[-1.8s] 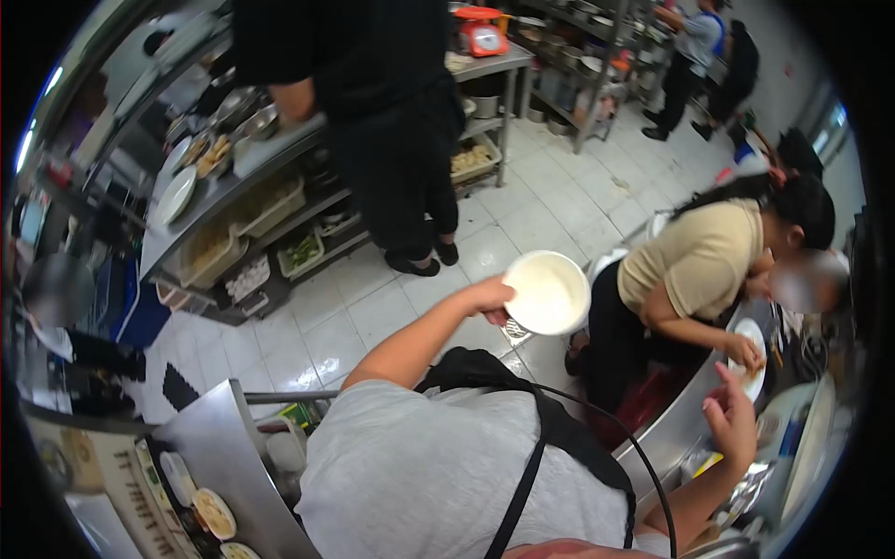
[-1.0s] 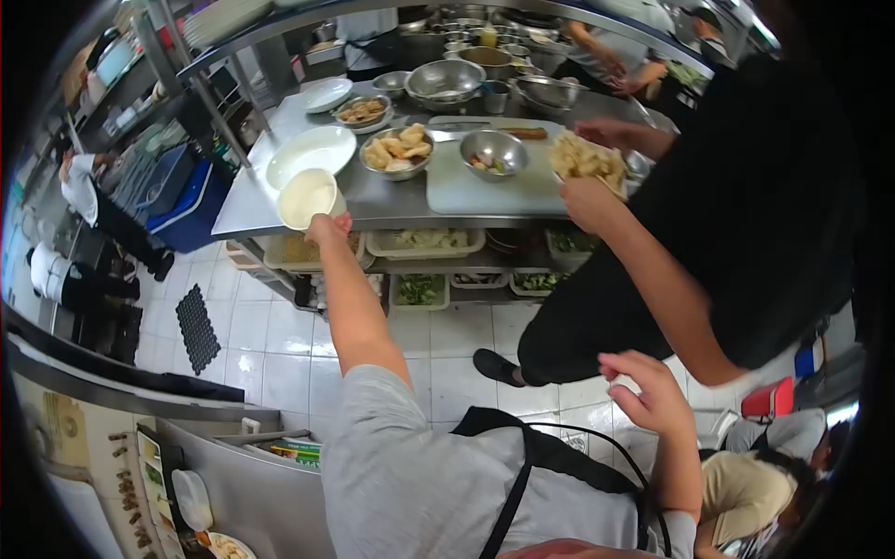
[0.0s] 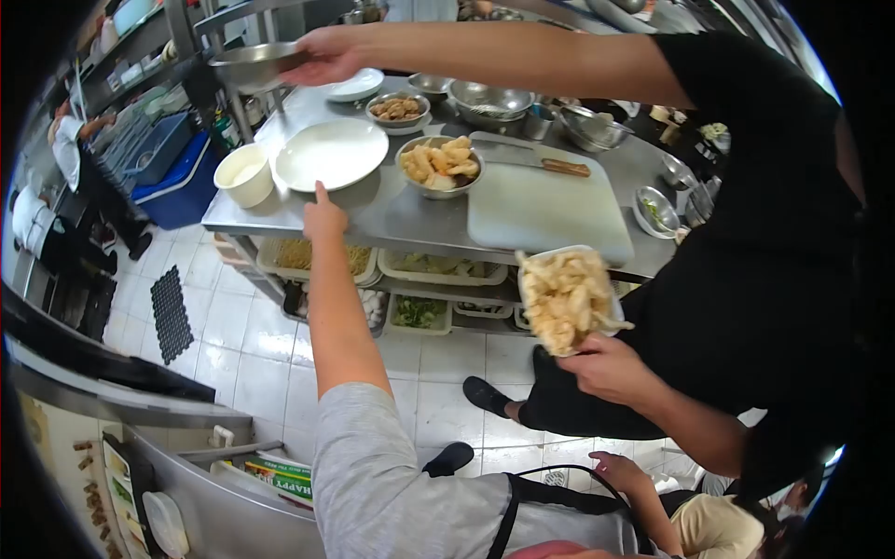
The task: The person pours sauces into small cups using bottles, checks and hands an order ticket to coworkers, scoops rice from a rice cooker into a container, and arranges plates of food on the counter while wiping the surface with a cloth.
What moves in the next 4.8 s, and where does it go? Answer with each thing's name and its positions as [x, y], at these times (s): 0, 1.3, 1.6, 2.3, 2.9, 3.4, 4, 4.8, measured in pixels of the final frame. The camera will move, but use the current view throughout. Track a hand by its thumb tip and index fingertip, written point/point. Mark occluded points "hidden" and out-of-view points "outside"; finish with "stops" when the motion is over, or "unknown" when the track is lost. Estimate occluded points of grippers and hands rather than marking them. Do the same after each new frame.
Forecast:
left hand: [332, 210]/[316, 183] [365, 279]/[329, 255] [399, 310]/[362, 290] [449, 435]/[432, 419] [458, 506]/[452, 497] outside outside outside
right hand: [592, 471]/[593, 454] [591, 488]/[592, 467] [587, 489]/[588, 469] [586, 494]/[586, 474] [589, 508]/[578, 492] [431, 532]/[407, 521] [388, 527]/[374, 518] [355, 486]/[356, 483]

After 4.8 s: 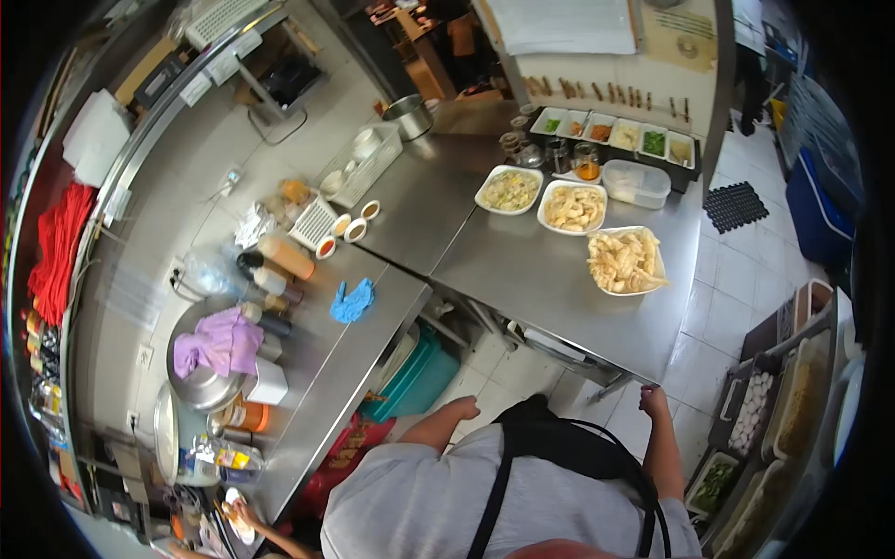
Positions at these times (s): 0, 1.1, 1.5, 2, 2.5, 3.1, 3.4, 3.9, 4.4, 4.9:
left hand: [479, 412]/[474, 401] [533, 403]/[545, 391] [542, 458]/[557, 445] [542, 358]/[542, 359] [606, 337]/[603, 338] [659, 385]/[661, 377] [686, 391]/[687, 381] [688, 380]/[699, 373] [690, 392]/[701, 384] [692, 394]/[701, 387]

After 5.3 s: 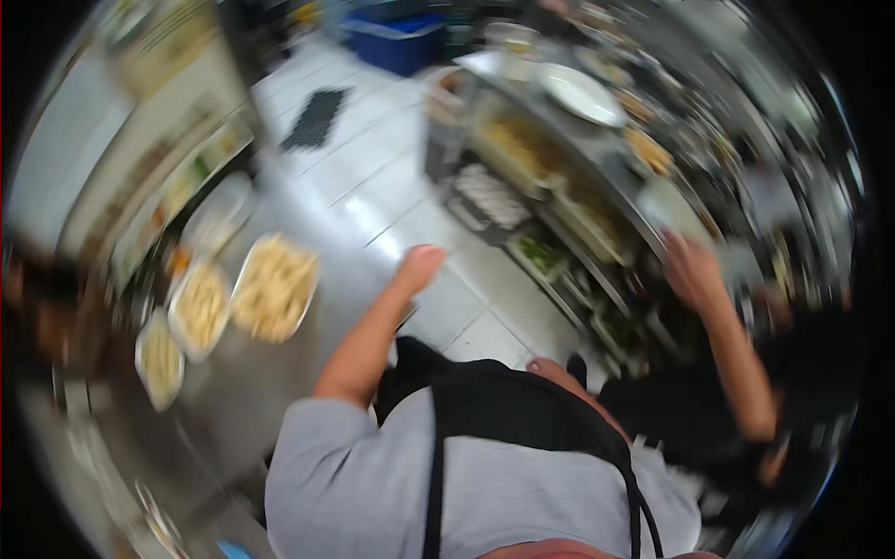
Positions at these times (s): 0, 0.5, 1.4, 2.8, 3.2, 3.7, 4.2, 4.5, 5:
left hand: [441, 254]/[435, 266] [413, 401]/[417, 403] unknown
right hand: [525, 376]/[526, 376] [499, 312]/[502, 312] [355, 323]/[353, 318] [356, 319]/[354, 314] [355, 318]/[354, 313] [354, 315]/[357, 310] [352, 319]/[351, 315] [347, 283]/[351, 269] [285, 267]/[288, 243]

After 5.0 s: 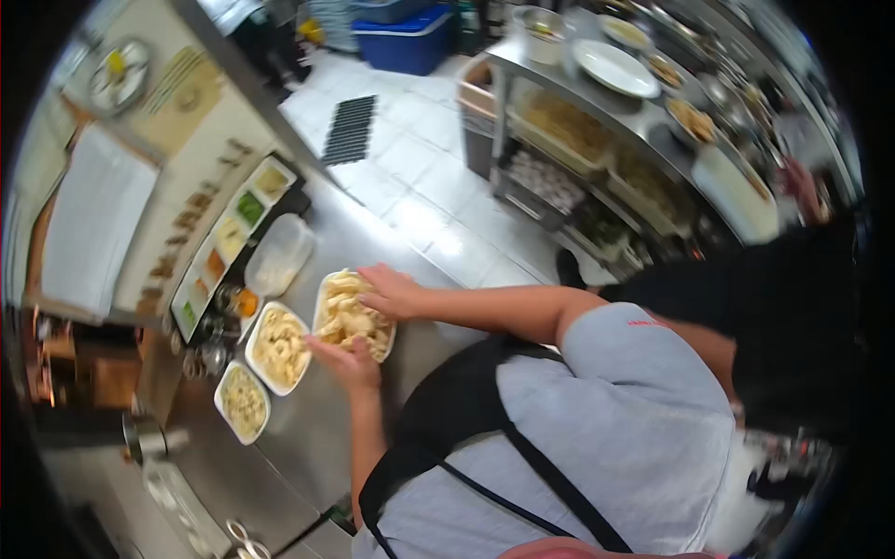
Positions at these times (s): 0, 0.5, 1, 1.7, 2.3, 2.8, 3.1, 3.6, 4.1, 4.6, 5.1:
square white dish heaped with fried strips: [354, 316] [352, 320] [353, 317] [370, 375] [301, 542] outside outside hidden hidden hidden hidden
left hand: [362, 337]/[309, 336] [346, 353]/[303, 366] [359, 355]/[355, 353] [389, 410]/[357, 396] [337, 556]/[320, 543] outside outside/[326, 555] [292, 532]/[288, 517] [329, 515]/[338, 513] [374, 515]/[392, 521] [421, 526]/[427, 522]
right hand: [365, 298]/[363, 273] [367, 268]/[363, 266] [361, 279]/[369, 278] [380, 327]/[387, 320] [330, 434]/[332, 424] [335, 437]/[337, 432] [338, 434]/[340, 429] [362, 447]/[359, 442] [446, 465]/[424, 445] [566, 462]/[569, 454] [530, 484]/[531, 469]

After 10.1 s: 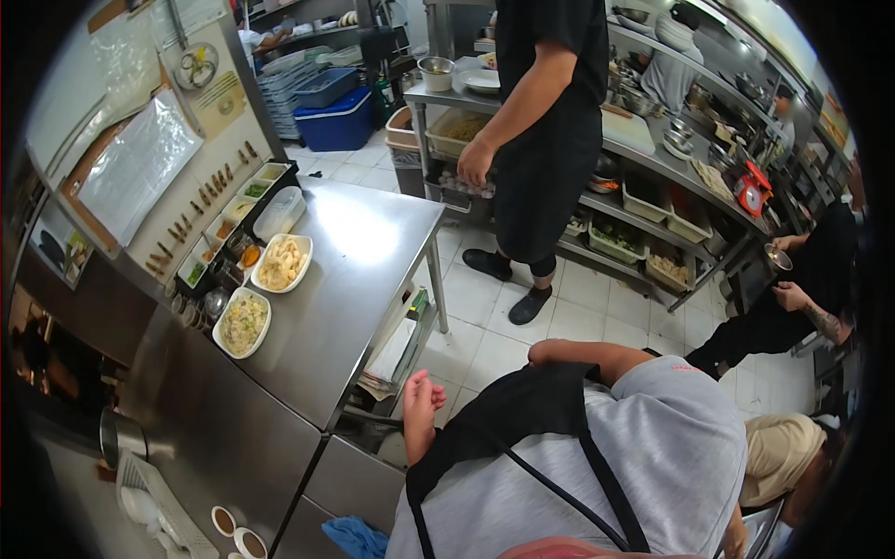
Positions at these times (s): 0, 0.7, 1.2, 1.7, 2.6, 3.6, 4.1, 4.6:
large round white plate of fried rice: [488, 60] [488, 60] [488, 60] [488, 60] [488, 60] [374, 200] [370, 220] [371, 243]
left hand: [424, 379]/[427, 373] [423, 379]/[426, 373] [423, 379]/[427, 372] [423, 379]/[427, 373] [413, 382]/[414, 374] [345, 265]/[322, 272] [352, 237]/[324, 241] [364, 280]/[344, 290]
right hand: [531, 371]/[535, 365] [530, 371]/[535, 365] [532, 367]/[535, 364] [532, 367]/[535, 364] [439, 300]/[441, 300] [402, 227]/[405, 215] [385, 203]/[383, 181] [377, 202]/[374, 219]

